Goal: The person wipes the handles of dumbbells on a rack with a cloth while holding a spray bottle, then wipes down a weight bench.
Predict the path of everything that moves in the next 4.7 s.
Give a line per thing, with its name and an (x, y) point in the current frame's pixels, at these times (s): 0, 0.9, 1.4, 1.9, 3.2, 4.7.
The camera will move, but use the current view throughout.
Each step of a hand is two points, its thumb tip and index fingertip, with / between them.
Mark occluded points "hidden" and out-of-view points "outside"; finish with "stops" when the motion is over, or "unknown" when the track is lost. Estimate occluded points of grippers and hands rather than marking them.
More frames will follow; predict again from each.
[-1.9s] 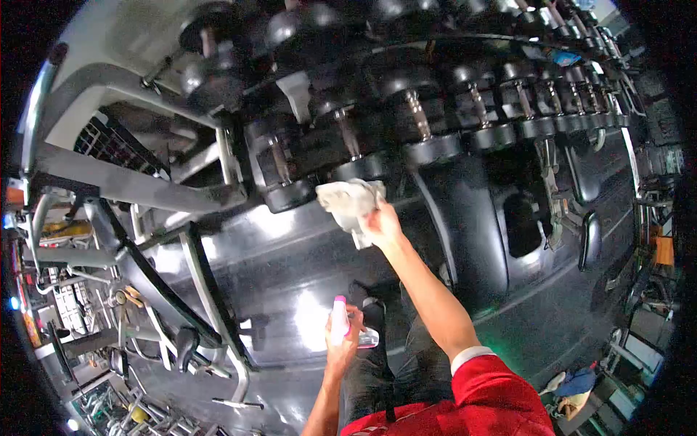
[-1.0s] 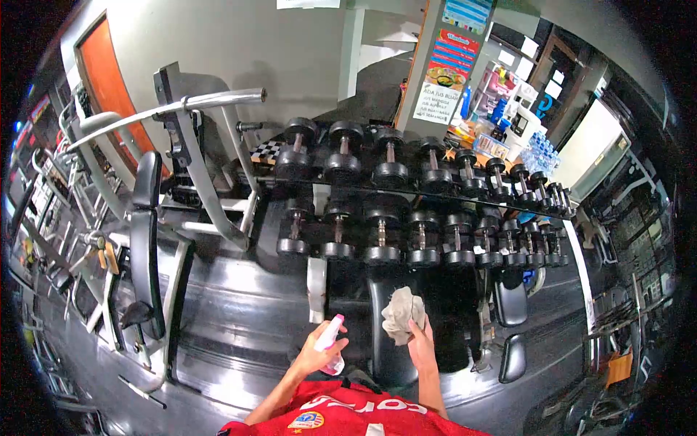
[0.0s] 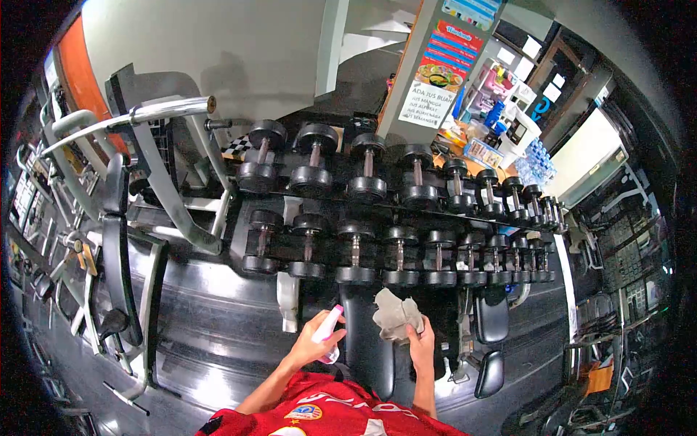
grey cleaning cloth: (396, 314) (421, 267) (429, 211) (425, 191) (374, 129) (369, 137)
white and pink spray bottle: (328, 330) (319, 267) (358, 207) (371, 171) (363, 166) (369, 185)
left hand: (342, 333)/(341, 320) (335, 273)/(328, 254) (371, 210)/(366, 200) (384, 169)/(377, 168) (372, 164)/(369, 164) (376, 183)/(374, 179)
right hand: (406, 325)/(411, 315) (449, 263)/(437, 250) (448, 199)/(433, 194) (440, 180)/(426, 179) (362, 139)/(360, 133) (350, 147)/(346, 146)

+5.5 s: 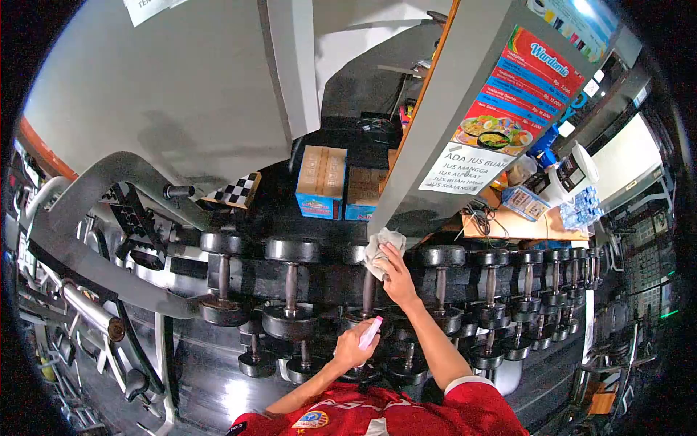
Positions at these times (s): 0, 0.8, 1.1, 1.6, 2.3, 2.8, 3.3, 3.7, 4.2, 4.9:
grey cleaning cloth: (382, 251) (408, 292) (426, 259) (380, 231) (341, 245) (388, 260) (385, 273) (346, 286) (355, 275) (380, 297)
left hand: (378, 337)/(376, 323) (378, 336)/(377, 323) (377, 334)/(373, 324) (378, 328)/(371, 324) (377, 328)/(372, 322) (377, 329)/(371, 325) (376, 328)/(370, 325) (371, 341)/(369, 339) (371, 338)/(367, 326) (371, 339)/(369, 328)
right hand: (388, 273)/(377, 260) (433, 286)/(420, 276) (440, 248)/(437, 238) (379, 237)/(374, 235) (347, 246)/(337, 243) (394, 286)/(392, 270) (396, 264)/(390, 260) (365, 279)/(359, 276) (377, 269)/(369, 264) (392, 290)/(382, 285)

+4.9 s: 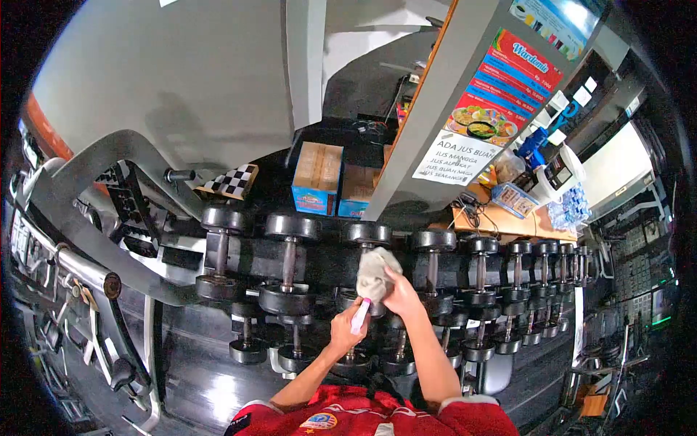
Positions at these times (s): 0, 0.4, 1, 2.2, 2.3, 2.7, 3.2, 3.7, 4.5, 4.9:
grey cleaning cloth: (376, 274) (393, 258) (413, 280) (414, 278) (417, 276) (409, 267) (371, 283) (355, 264) (359, 263) (366, 274)
left hand: (366, 315)/(364, 305) (366, 315)/(363, 301) (367, 309)/(360, 299) (382, 316)/(373, 317) (380, 313)/(371, 316) (380, 314)/(373, 314) (374, 315)/(371, 315) stops
right hand: (387, 267)/(378, 262) (412, 254)/(405, 249) (424, 282)/(420, 273) (426, 278)/(426, 267) (429, 276)/(430, 265) (411, 265)/(411, 257) (373, 289)/(367, 280) (369, 278)/(358, 262) (365, 276)/(358, 257) (377, 287)/(367, 272)

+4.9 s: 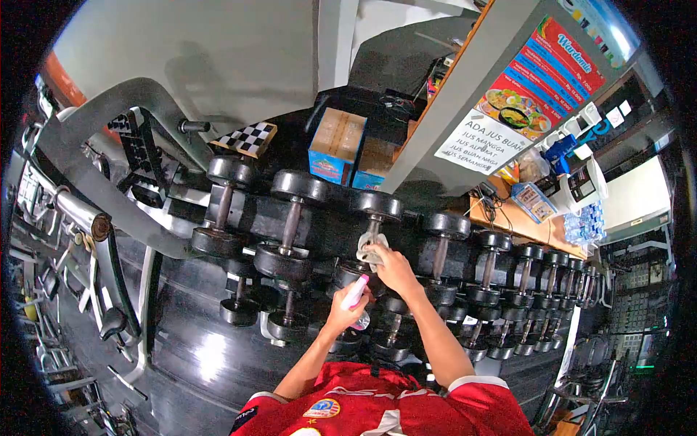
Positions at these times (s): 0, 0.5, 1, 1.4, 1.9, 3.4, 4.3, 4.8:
grey cleaning cloth: (370, 247) (352, 238) (372, 221) (372, 236) (384, 239) (360, 267) (401, 285) (427, 288)
white and pink spray bottle: (354, 299) (354, 300) (354, 299) (355, 299) (354, 299) (354, 301) (334, 316) (335, 327)
left hand: (369, 296)/(368, 293) (367, 296)/(368, 295) (368, 296)/(368, 296) (368, 296)/(367, 293) (369, 296)/(368, 294) (368, 297)/(368, 295) (350, 312)/(349, 312) (348, 324)/(342, 323)
right hand: (380, 263)/(372, 246) (359, 249)/(351, 233) (379, 211)/(379, 195) (372, 253)/(373, 235) (383, 248)/(393, 227) (375, 271)/(356, 255) (409, 294)/(411, 277) (434, 292)/(438, 278)

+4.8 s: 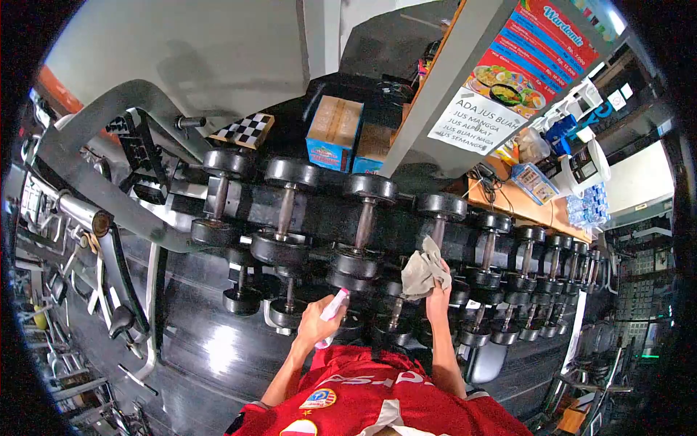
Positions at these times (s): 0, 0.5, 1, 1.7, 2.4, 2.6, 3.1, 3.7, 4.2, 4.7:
grey cleaning cloth: (424, 270) (364, 255) (358, 255) (384, 280) (345, 266) (337, 260) (338, 243) (386, 281) (330, 251) (370, 273)
white and pink spray bottle: (331, 311) (318, 317) (325, 316) (321, 319) (320, 328) (317, 327) (304, 329) (310, 316) (312, 323) (331, 333)
left hand: (343, 308)/(338, 307) (332, 312)/(329, 312) (337, 315)/(335, 312) (336, 317)/(333, 313) (336, 325)/(332, 322) (333, 325)/(329, 321) (318, 326)/(316, 323) (325, 314)/(322, 311) (327, 321)/(323, 317) (348, 330)/(345, 325)
right hand: (431, 274)/(434, 260) (325, 269)/(320, 259) (335, 278)/(326, 268) (383, 286)/(389, 266) (358, 293)/(349, 267) (344, 283)/(335, 261) (326, 268)/(325, 256) (389, 283)/(392, 270) (325, 272)/(321, 262) (381, 292)/(374, 274)

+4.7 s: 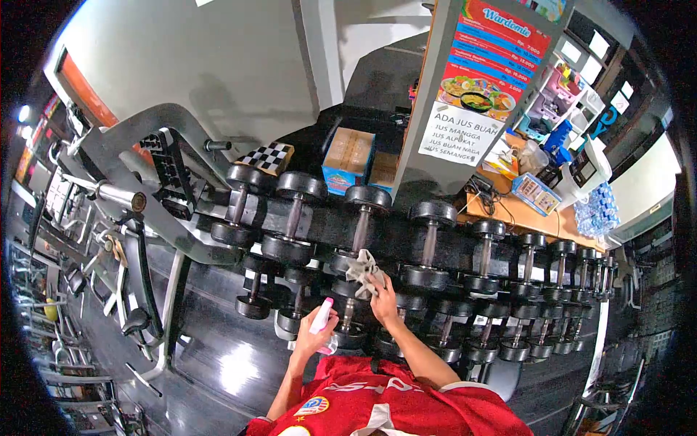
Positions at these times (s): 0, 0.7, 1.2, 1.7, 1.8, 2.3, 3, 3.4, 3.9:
grey cleaning cloth: (364, 272) (376, 286) (363, 285) (362, 285) (359, 286) (351, 287) (360, 285) (390, 286) (328, 255)
white and pink spray bottle: (321, 320) (344, 345) (332, 345) (317, 332) (315, 332) (312, 323) (328, 324) (335, 342) (293, 346)
left hand: (337, 319)/(335, 315) (359, 342)/(355, 338) (347, 341)/(344, 337) (333, 329)/(329, 325) (331, 329)/(328, 325) (328, 320)/(325, 315) (343, 321)/(340, 316) (350, 338)/(347, 334) (306, 347)/(305, 344)
right hand: (375, 292)/(366, 273) (375, 286)/(368, 286) (364, 274)/(356, 269) (361, 277)/(356, 272) (359, 275)/(352, 270) (355, 276)/(348, 272) (373, 280)/(360, 280) (399, 283)/(387, 279) (336, 269)/(334, 260)

